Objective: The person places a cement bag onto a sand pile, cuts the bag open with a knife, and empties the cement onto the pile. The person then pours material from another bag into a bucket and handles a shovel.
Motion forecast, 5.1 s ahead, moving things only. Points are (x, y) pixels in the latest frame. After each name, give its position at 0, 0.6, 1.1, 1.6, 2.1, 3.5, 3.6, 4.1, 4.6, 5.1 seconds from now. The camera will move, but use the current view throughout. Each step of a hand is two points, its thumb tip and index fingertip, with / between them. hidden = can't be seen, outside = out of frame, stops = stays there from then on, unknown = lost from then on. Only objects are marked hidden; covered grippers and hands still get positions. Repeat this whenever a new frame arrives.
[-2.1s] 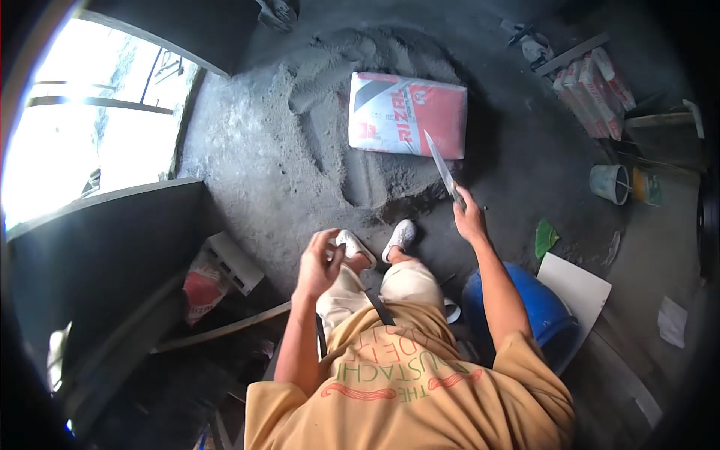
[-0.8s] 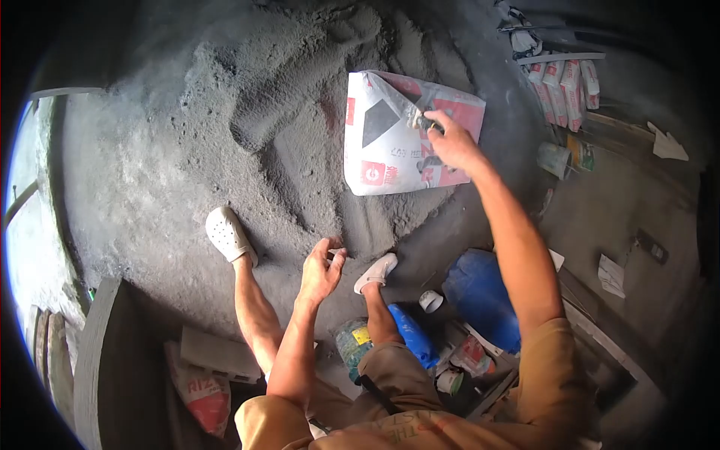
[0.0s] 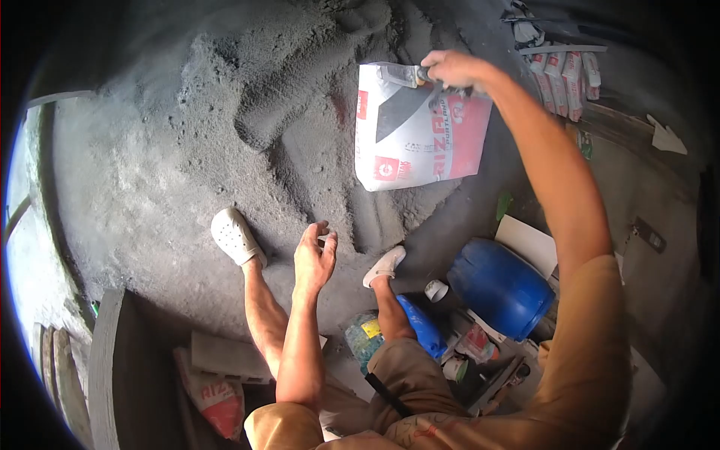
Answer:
large knife with black and yellow handle: (405, 75) (405, 128) (396, 135) (389, 118) (388, 146) (386, 195) (384, 194) (383, 208) (379, 207) (375, 211)
left hand: (334, 236)/(326, 225) (339, 237)/(331, 227) (338, 239)/(331, 229) (338, 245)/(330, 234) (333, 244)/(326, 234) (341, 254)/(335, 245) (344, 256)/(337, 246) (345, 256)/(338, 247) (348, 261)/(341, 253) (348, 262)/(341, 252)
right hand: (433, 77)/(425, 71) (419, 151)/(419, 131) (408, 161)/(409, 141) (400, 137)/(399, 118) (394, 169)/(398, 145) (395, 222)/(393, 198) (394, 222)/(392, 198) (391, 236)/(390, 212) (386, 240)/(387, 217) (382, 244)/(383, 223)

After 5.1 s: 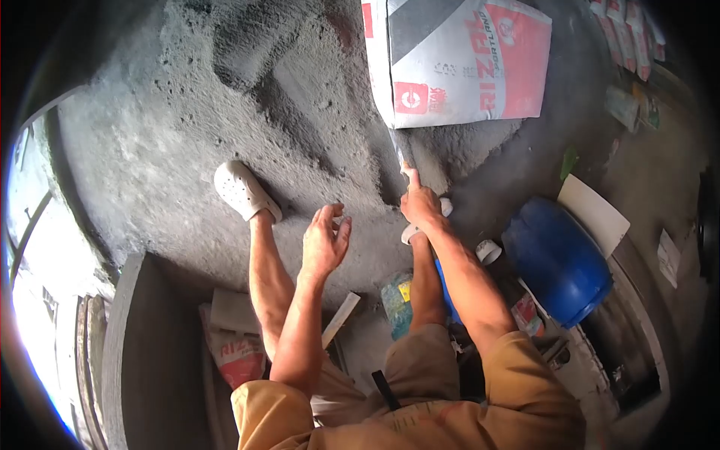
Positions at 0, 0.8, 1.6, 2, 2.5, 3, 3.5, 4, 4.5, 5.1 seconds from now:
large knife with black and yellow handle: (399, 154) (485, 191) (430, 35) (410, 29) (405, 31) (390, 19) (400, 28) (378, 50) (379, 53) (383, 56)
red and white Rizal cement bag: (454, 60) (465, 43) (439, 38) (432, 35) (428, 36) (419, 35) (423, 39) (411, 34) (421, 37) (443, 30)
left hand: (347, 222)/(340, 209) (344, 218)/(336, 205) (325, 215)/(318, 200) (321, 212)/(313, 197) (318, 208)/(312, 194) (310, 204)/(304, 191) (317, 204)/(310, 191) (307, 199)/(301, 185) (309, 197)/(303, 185) (316, 189)/(309, 176)
right hand: (408, 198)/(409, 170) (491, 248)/(494, 244) (508, 108)/(495, 74) (488, 88)/(475, 63) (479, 78)/(456, 47) (456, 53)/(437, 30) (468, 68)/(448, 42) (445, 82)/(425, 60) (418, 79)/(418, 66) (403, 74)/(400, 75)

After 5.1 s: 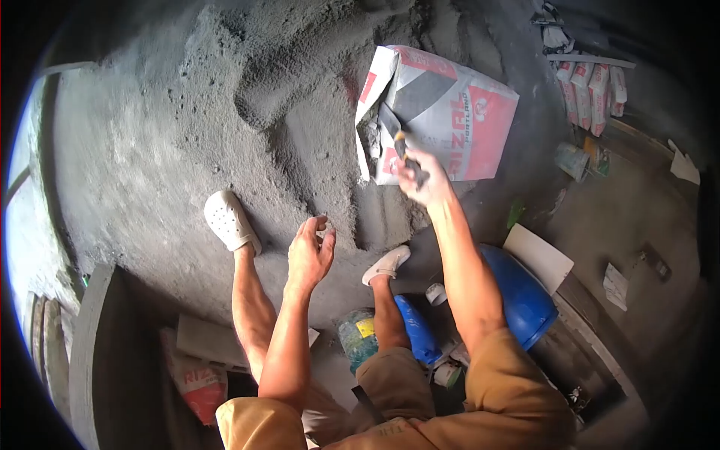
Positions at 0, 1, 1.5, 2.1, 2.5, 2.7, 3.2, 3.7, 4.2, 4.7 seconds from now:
large knife with black and yellow handle: (396, 133) (410, 77) (443, 30) (408, 84) (396, 111) (391, 139) (386, 169) (392, 214) (429, 217) (428, 201)
red and white Rizal cement bag: (439, 115) (443, 120) (443, 119) (447, 119) (445, 119) (444, 119) (447, 122) (446, 130) stops
paper end strip of cement bag: (367, 110) (367, 110) (367, 110) (367, 110) (367, 110) (367, 110) (367, 110) (367, 110) (361, 125) (362, 123)
left hand: (332, 232)/(324, 221) (337, 231)/(329, 220) (338, 229)/(331, 219) (330, 235)/(323, 225) (331, 236)/(323, 226) (331, 238)/(324, 227) (328, 236)/(321, 226) (340, 249)/(333, 242) (358, 184)/(349, 185) (359, 180)/(346, 182)
right hand: (409, 151)/(405, 150) (418, 92)/(414, 96) (451, 36)/(444, 44) (423, 115)/(423, 91) (406, 137)/(407, 110) (401, 174)/(405, 146) (400, 203)/(399, 178) (401, 251)/(401, 228) (446, 246)/(444, 228) (437, 216)/(432, 214)

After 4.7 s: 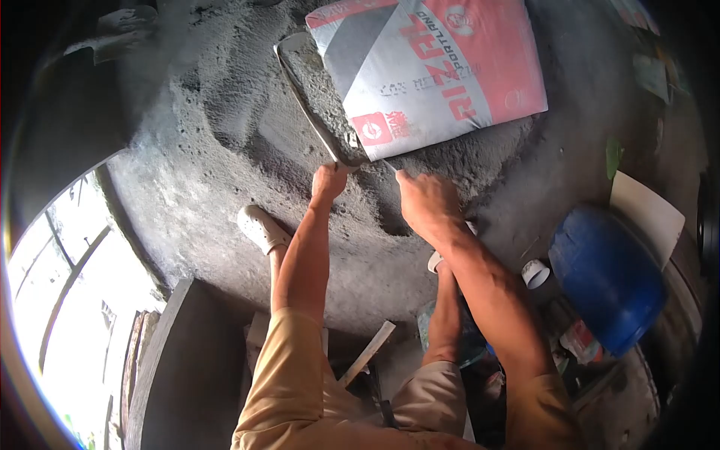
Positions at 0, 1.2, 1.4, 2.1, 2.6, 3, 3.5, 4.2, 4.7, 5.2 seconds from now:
large knife with black and yellow handle: (393, 168) (384, 169) (381, 169) (378, 168) (383, 161) (387, 163) (394, 171) (384, 228) (330, 199) (320, 214)
paper end strip of cement bag: (307, 107) (267, 89) (279, 101) (310, 120) (314, 107) (319, 129) (315, 123) (280, 124) (288, 101) (276, 116)
left hand: (344, 163)/(338, 169) (269, 143)/(265, 146) (299, 160)/(305, 149) (337, 191)/(339, 189) (297, 87)/(300, 86) (295, 111)/(299, 106) (286, 114)/(284, 113) (258, 116)/(252, 121) (273, 104)/(263, 100) (264, 127)/(263, 122)
right hand: (410, 185)/(410, 184) (395, 179)/(402, 188) (399, 184)/(399, 182) (400, 182)/(400, 178) (399, 180)/(399, 179) (393, 181)/(394, 181) (402, 188)/(407, 193) (405, 292)/(417, 286) (349, 255)/(360, 241) (351, 268)/(367, 248)

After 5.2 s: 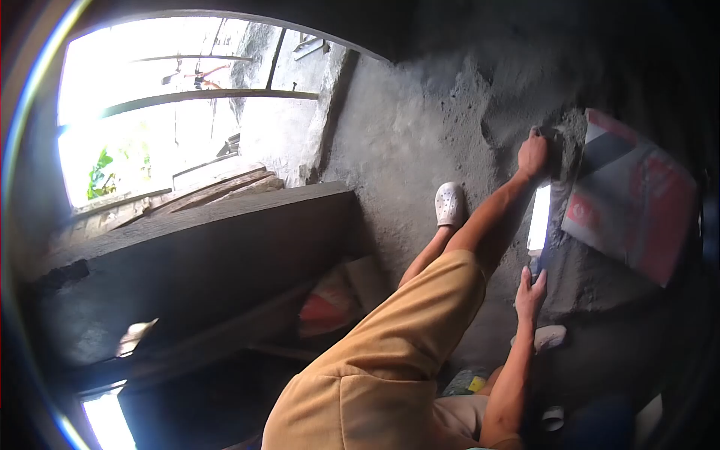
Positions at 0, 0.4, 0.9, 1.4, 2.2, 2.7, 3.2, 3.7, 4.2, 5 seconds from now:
large knife with black and yellow handle: (539, 225) (598, 258) hidden hidden outside outside hidden hidden hidden hidden
paper end strip of cement bag: (551, 152) (540, 127) (493, 203) (292, 347) (329, 426) (324, 405) hidden hidden hidden hidden
left hand: (546, 152)/(546, 149) (522, 123)/(521, 121) (447, 209)/(439, 202) (285, 347)/(289, 340) (328, 433)/(332, 432) (321, 407)/(324, 409) (349, 418)/(348, 405) outside unknown
right hand: (531, 268)/(541, 268) (574, 311)/(579, 308) outside outside outside outside unknown

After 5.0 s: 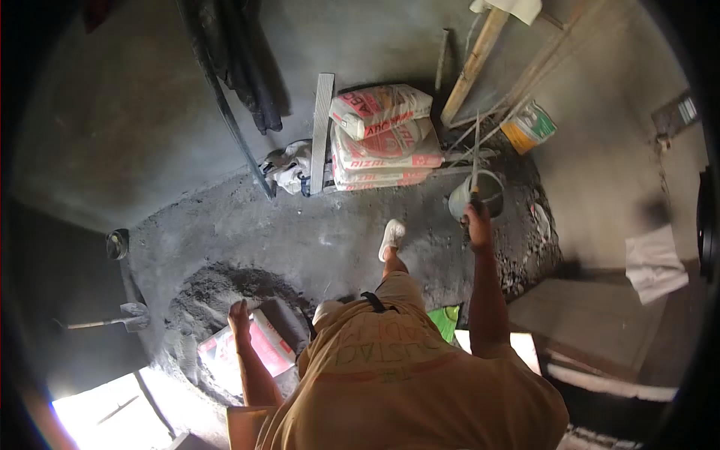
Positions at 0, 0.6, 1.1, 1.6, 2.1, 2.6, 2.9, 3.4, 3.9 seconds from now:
large knife with black and yellow handle: (475, 166) (381, 85) (375, 82) (388, 110) (388, 110) hidden hidden hidden hidden
left hand: (244, 300)/(241, 299) (360, 323)/(358, 331) (428, 293)/(437, 299) (431, 296)/(431, 303) (435, 323)/(435, 325) (443, 330)/(446, 328) (416, 341)/(419, 339) (393, 352)/(398, 349) (332, 440)/(336, 438)
right hand: (473, 203)/(470, 203) (408, 96)/(403, 89) (400, 88)/(394, 78) (413, 140)/(407, 134) (418, 152)/(414, 148) (341, 192)/(339, 188) (289, 210)/(286, 207) (277, 235)/(276, 230) (276, 278)/(274, 268)

